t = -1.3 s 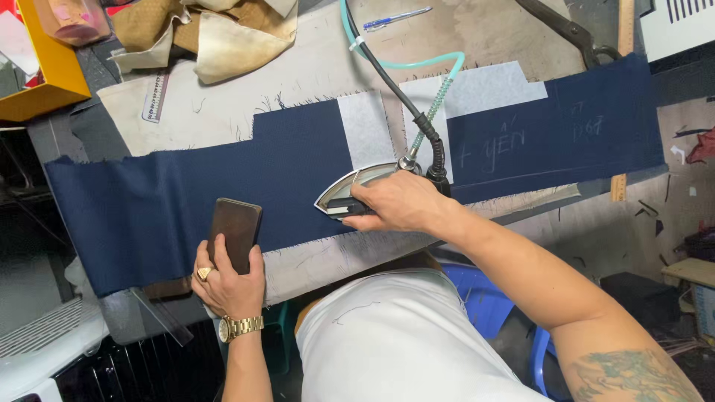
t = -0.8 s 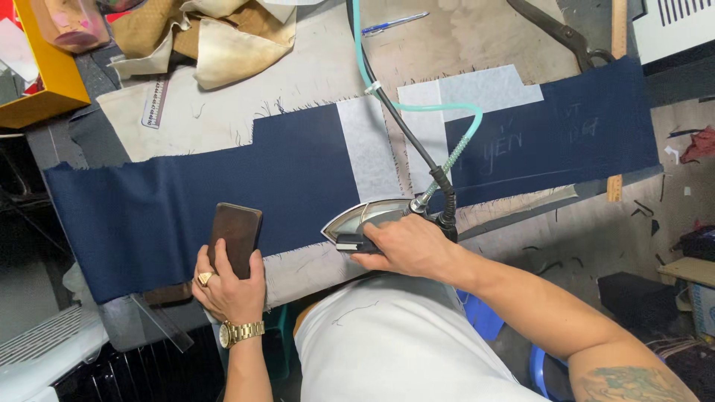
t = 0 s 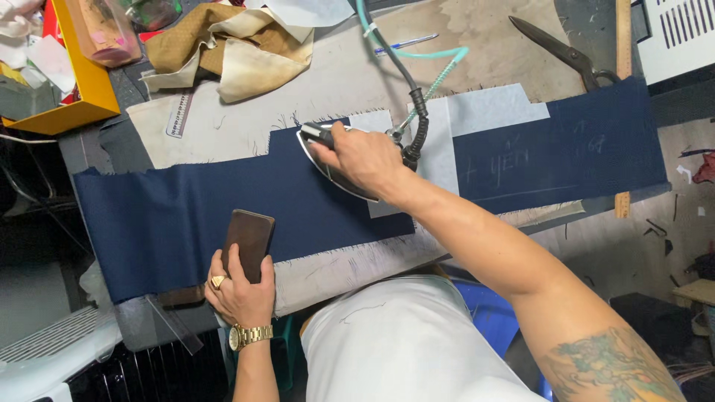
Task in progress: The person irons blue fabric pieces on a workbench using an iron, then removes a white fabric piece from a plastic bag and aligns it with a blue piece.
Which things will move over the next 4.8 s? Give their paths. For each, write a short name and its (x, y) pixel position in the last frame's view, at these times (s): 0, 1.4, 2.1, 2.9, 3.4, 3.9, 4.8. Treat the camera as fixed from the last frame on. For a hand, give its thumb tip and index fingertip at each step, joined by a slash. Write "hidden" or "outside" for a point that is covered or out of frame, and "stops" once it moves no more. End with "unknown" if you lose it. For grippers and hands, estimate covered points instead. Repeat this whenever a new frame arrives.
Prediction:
steam iron: (352, 165) (374, 123) (373, 159) (387, 217) (386, 221) (368, 174) (341, 149)
dark brown pressing block: (248, 245) (251, 242) (251, 244) (250, 244) (248, 245) (243, 246) (231, 248)
right hand: (316, 145)/(342, 144) (338, 108)/(372, 98) (340, 166)/(364, 150) (356, 244)/(380, 220) (355, 236)/(384, 226) (338, 165)/(368, 161) (309, 124)/(343, 125)

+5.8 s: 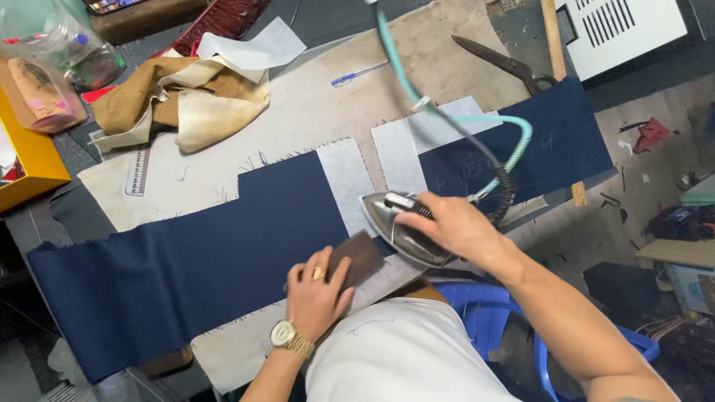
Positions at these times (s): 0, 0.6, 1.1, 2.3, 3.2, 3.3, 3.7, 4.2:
steam iron: (413, 227) (393, 191) (377, 225) stops
dark brown pressing block: (349, 265) (223, 214) (156, 238) stops
white interfacing fabric piece: (257, 49) (257, 49) (260, 47) (290, 192) (281, 184) (280, 184) (281, 182) (276, 180)
left hand: (353, 286)/(346, 259) (247, 229)/(217, 213) (245, 56)/(256, 72) (247, 207)/(245, 208) (240, 201)/(229, 197) (240, 200)/(229, 198) (239, 199)/(228, 198) (238, 209)/(223, 199)
right hand: (399, 219)/(420, 214) (381, 200)/(389, 187) (355, 240)/(367, 212) (320, 176)/(322, 173) (314, 152)/(324, 134) (303, 158)/(321, 138) (317, 163)/(321, 147) (313, 163)/(319, 144)

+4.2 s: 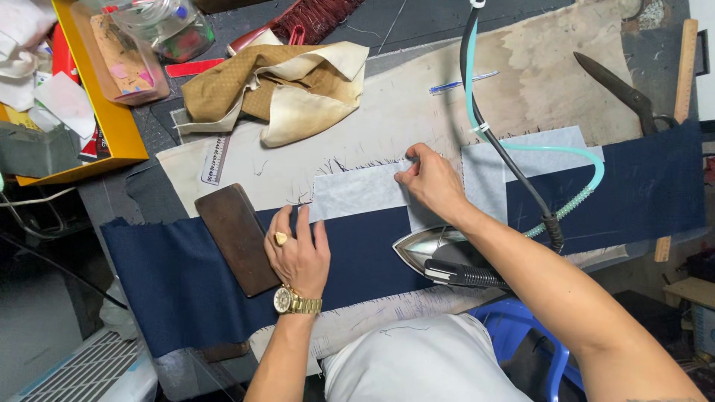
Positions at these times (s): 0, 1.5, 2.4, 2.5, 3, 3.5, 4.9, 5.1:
steam iron: (452, 256) (452, 256) (455, 256) (457, 254) (382, 194) (395, 194) (408, 215) (372, 230)
dark brown pressing block: (237, 240) (237, 240) (237, 240) (237, 240) (237, 240) (237, 240) (281, 303) (292, 345)
white interfacing fabric piece: (357, 191) (358, 191) (358, 192) (360, 192) (343, 207) stops
left hand: (318, 219)/(306, 207) (332, 230)/(304, 208) (331, 229)/(301, 210) (331, 229)/(302, 209) (332, 231)/(301, 210) (311, 232)/(288, 214) (309, 309)/(276, 309) (322, 344)/(296, 349)
right hand: (399, 178)/(407, 157) (399, 179)/(410, 159) (446, 292)/(451, 268) (450, 284)/(453, 260) (350, 211)/(374, 196) (369, 221)/(396, 204) (392, 247)/(414, 224) (350, 266)/(373, 236)

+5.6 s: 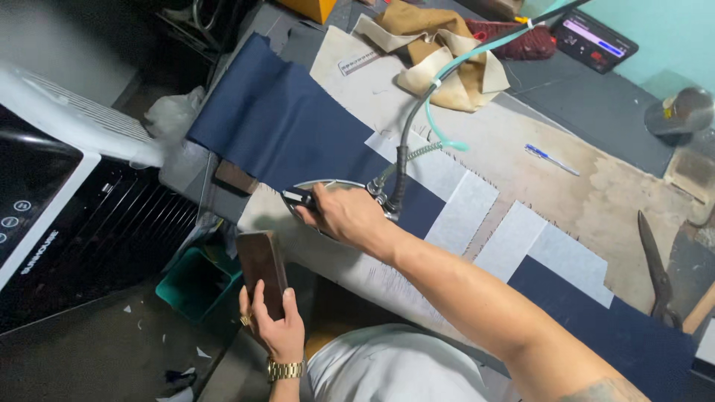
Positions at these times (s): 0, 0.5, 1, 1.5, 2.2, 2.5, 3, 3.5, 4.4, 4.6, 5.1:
steam iron: (335, 209) (367, 220) (377, 239) (333, 213) (368, 212) (323, 200) (406, 246) (356, 169) (425, 168) (415, 153) (408, 137)
dark brown pressing block: (263, 274) (267, 264) (273, 267) (265, 278) (263, 262) (241, 260) (326, 208) (286, 215) (312, 175) stops
left hand: (288, 292)/(261, 284) (290, 285)/(265, 277) (295, 289)/(269, 281) (287, 298)/(262, 292) (283, 284)/(257, 275) (261, 279)/(234, 271) (333, 234)/(322, 216) (299, 238)/(285, 221) (319, 198)/(308, 180) (321, 198)/(307, 180) (312, 196)/(302, 184)
right hand: (299, 210)/(321, 196) (338, 211)/(361, 202) (351, 232)/(382, 230) (304, 202)/(332, 195) (343, 200)/(373, 198) (294, 211)/(318, 189) (389, 245)/(412, 240) (328, 154)/(359, 151) (405, 172)/(436, 165) (385, 161)/(415, 146) (372, 128)/(405, 131)

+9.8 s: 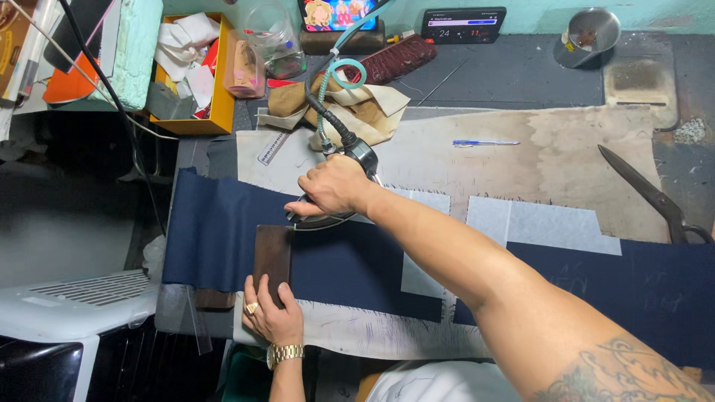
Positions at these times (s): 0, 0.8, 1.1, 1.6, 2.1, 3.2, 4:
steam iron: (333, 193) (332, 192) (332, 193) (332, 193) (332, 192) (312, 185) (315, 181)
dark brown pressing block: (271, 265) (272, 265) (271, 265) (272, 265) (270, 264) (234, 253) (249, 253)
left hand: (280, 284)/(266, 277) (280, 284)/(266, 277) (280, 284)/(265, 277) (279, 284)/(265, 277) (280, 283)/(265, 274) (271, 262)/(257, 244) (291, 280)/(264, 256)
right hand: (288, 209)/(318, 189) (288, 208)/(318, 189) (287, 208)/(318, 188) (287, 208)/(319, 189) (287, 204)/(320, 188) (282, 209)/(321, 188) (272, 181)/(320, 190)

